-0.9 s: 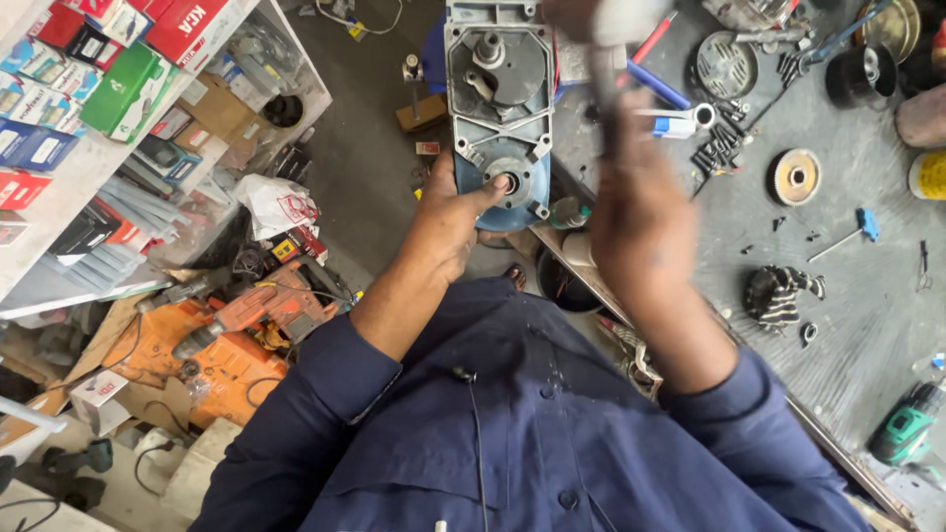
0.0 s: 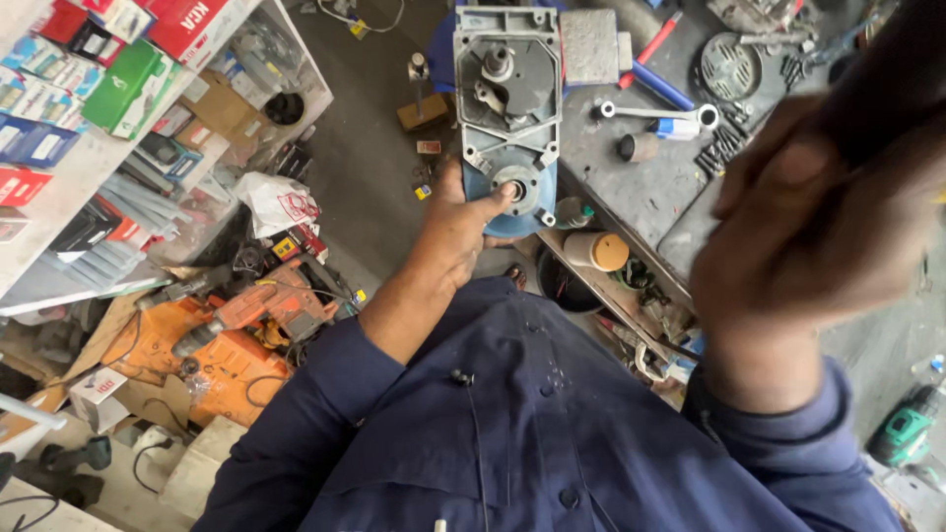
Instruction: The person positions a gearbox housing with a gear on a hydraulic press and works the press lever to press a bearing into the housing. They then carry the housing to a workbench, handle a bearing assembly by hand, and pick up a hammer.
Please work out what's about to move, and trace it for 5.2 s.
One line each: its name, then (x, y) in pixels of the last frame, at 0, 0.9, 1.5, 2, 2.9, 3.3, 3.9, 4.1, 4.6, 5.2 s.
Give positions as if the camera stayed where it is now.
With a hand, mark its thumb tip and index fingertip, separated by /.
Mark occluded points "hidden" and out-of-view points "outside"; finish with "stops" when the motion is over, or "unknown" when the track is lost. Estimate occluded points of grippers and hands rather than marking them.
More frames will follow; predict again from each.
blue and silver gearbox housing: (507, 124) (542, 131) (725, 258) (853, 340) (900, 370) (898, 379) (872, 369) (890, 369) (931, 334) (862, 318)
red-headed hammer: (872, 96) (712, 209) (857, 383) (922, 450) outside outside outside outside (872, 395) (890, 410)
left hand: (511, 187)/(490, 153) (533, 212)/(518, 158) (685, 298)/(697, 262) (808, 369)/(818, 334) (868, 398)/(869, 367) (859, 403)/(862, 372) (853, 395)/(853, 365) (863, 397)/(866, 366) (878, 330)/(914, 336) (825, 344)/(891, 293)
right hand: (713, 145)/(757, 46) (698, 243)/(707, 217) (817, 390)/(843, 378) (887, 466)/(924, 465) (930, 460)/outside (927, 476)/outside (919, 462)/outside (911, 452)/outside (850, 407)/(860, 391) (872, 418)/(870, 403)

